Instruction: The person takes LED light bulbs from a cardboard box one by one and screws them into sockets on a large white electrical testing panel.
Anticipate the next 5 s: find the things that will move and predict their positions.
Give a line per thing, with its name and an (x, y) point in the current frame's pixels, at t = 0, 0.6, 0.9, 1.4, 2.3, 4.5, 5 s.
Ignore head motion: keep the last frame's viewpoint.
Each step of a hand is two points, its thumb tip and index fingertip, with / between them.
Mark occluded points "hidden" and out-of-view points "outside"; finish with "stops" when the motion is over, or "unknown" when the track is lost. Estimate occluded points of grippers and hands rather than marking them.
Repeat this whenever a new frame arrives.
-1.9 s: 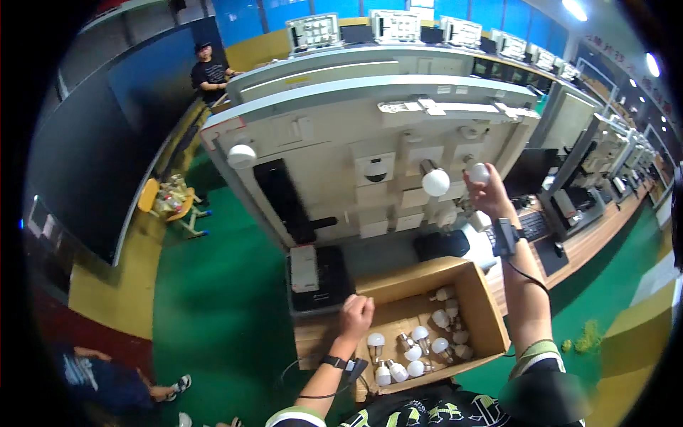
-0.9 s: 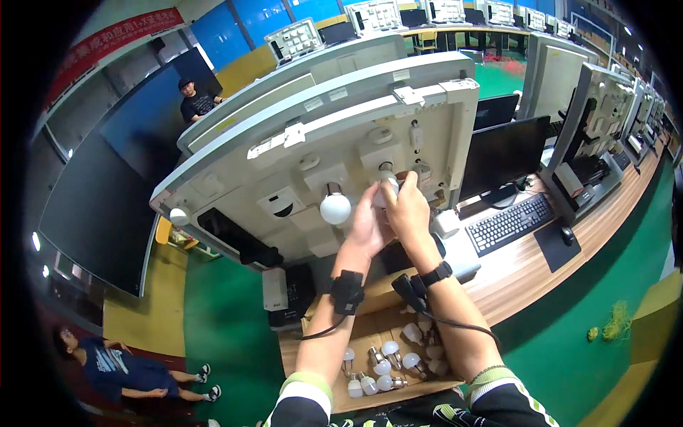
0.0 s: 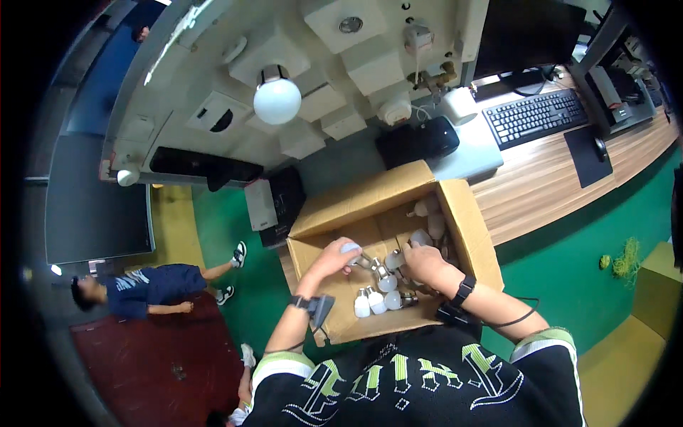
white LED bulb: (397, 204) (406, 255) stops
round bulb with silver neck: (353, 255) (387, 94) (361, 45) (367, 48) (357, 53) (322, 58) (317, 57)
left hand: (357, 255)/(354, 249) (367, 114)/(390, 114) (340, 52)/(381, 42) (343, 35)/(389, 41) (375, 40)/(407, 39) (366, 49)/(399, 43) (357, 50)/(394, 39)
right hand: (401, 268)/(406, 254) (379, 118)/(411, 73) (350, 64)/(389, 36) (376, 69)/(398, 50) (428, 60)/(435, 85) (363, 58)/(425, 73) (373, 67)/(423, 82)

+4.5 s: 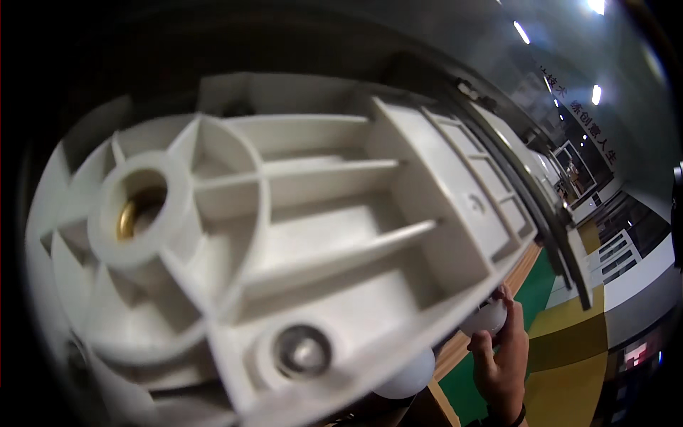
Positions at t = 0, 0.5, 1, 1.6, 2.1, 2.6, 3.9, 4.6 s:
round bulb with silver neck: (486, 316) (482, 315) (540, 320) (508, 421) outside outside outside hidden
white flat-topped LED bulb: outside outside outside outside outside outside hidden (473, 376)
left hand: (457, 282)/(481, 280) (458, 286)/(476, 273) (460, 273)/(467, 271) (444, 392)/(424, 385) outside (387, 412)/(372, 404) (397, 414)/(386, 400) (460, 368)/(437, 352)
right hand: (507, 319)/(484, 306) (492, 319)/(483, 315) (475, 309)/(459, 317) (457, 425)/(457, 419) outside/(437, 415) outside/(435, 415) outside/(435, 416) (453, 393)/(465, 351)

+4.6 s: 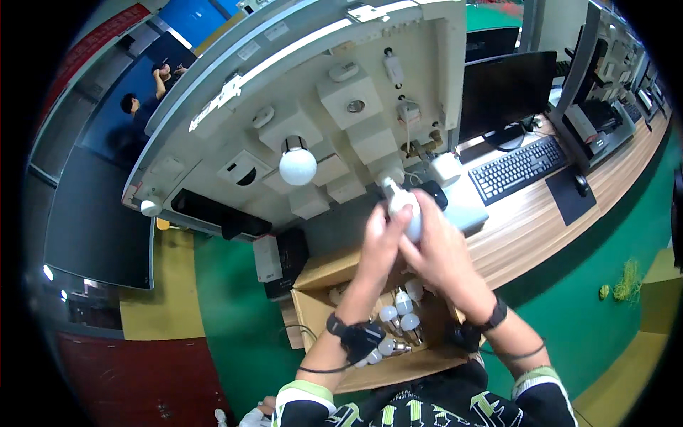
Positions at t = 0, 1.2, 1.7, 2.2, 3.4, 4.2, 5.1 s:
white flat-topped LED bulb: (403, 210) (366, 122) (359, 128) (356, 127) (357, 126) (349, 129) (353, 124)
left hand: (406, 207)/(407, 199) (368, 106)/(390, 109) (364, 109)/(385, 107) (355, 102)/(377, 106) (346, 108)/(363, 109) (346, 110)/(373, 106) (353, 98)/(370, 100)
right hand: (400, 233)/(416, 193) (392, 112)/(384, 129) (378, 126)/(395, 148) (372, 125)/(398, 143) (358, 137)/(396, 144) (376, 135)/(393, 127) (373, 125)/(403, 130)

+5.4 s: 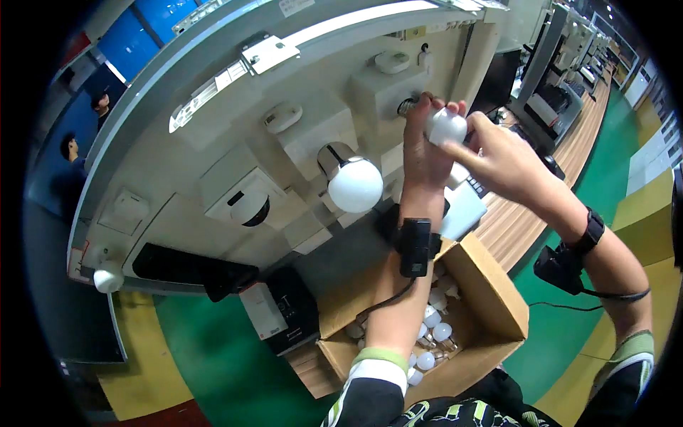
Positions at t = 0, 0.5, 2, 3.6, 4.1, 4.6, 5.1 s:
white flat-topped LED bulb: (444, 127) (445, 116) (442, 130) (409, 376) (406, 403) (444, 349) (428, 336)
left hand: (418, 97)/(434, 101) (422, 98)/(447, 93) (417, 110)/(455, 87) (394, 352)/(398, 354) (367, 374)/(386, 374) (388, 301)/(404, 297) (426, 315)/(415, 317)
right hand: (448, 136)/(471, 145) (439, 130)/(470, 144) (444, 125)/(460, 145) (552, 269)/(552, 289) (437, 102)/(453, 123) (420, 235)/(413, 237) (325, 161)/(321, 179)

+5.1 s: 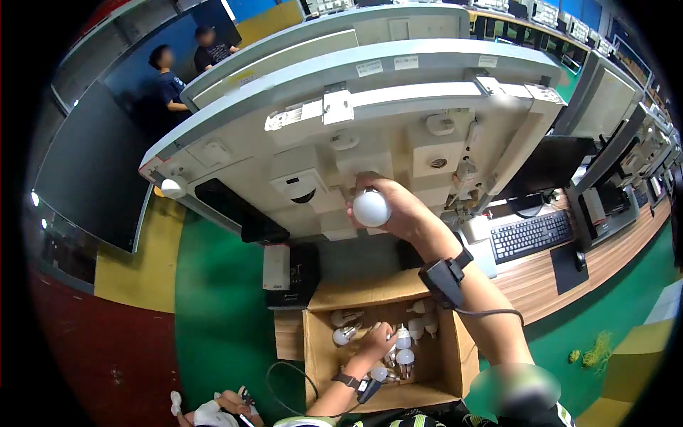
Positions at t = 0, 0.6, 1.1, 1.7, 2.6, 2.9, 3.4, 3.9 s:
white flat-topped LED bulb: (390, 351) (387, 368) stops
left hand: (398, 335)/(389, 332) (343, 193)/(354, 203) (346, 181)/(367, 183) (375, 178)/(380, 185) (375, 180)/(380, 187) (351, 196)/(364, 192) (369, 168)/(379, 189) (353, 196)/(368, 190)
right hand: (363, 180)/(356, 191) (427, 282)/(428, 276) (444, 346)/(444, 334) (443, 347)/(440, 341) stops

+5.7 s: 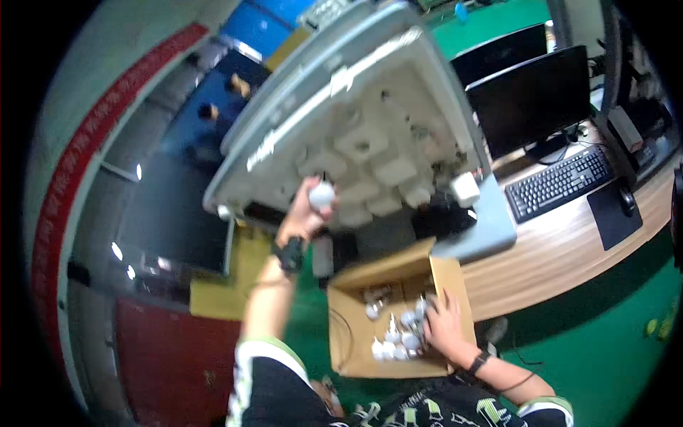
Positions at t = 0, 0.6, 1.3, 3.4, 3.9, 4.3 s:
round bulb with silver neck: (321, 194) (327, 195) (386, 268) (382, 168) (398, 167) (393, 165)
left hand: (323, 173)/(334, 179) (327, 176)/(332, 184) (383, 267)/(393, 248) (343, 314)/(344, 319) (348, 312)/(347, 316) unknown
right hand: (432, 318)/(434, 309) (428, 320)/(430, 311) (386, 287)/(396, 254) (379, 175)/(383, 151) (385, 154)/(409, 157) (381, 170)/(403, 148)

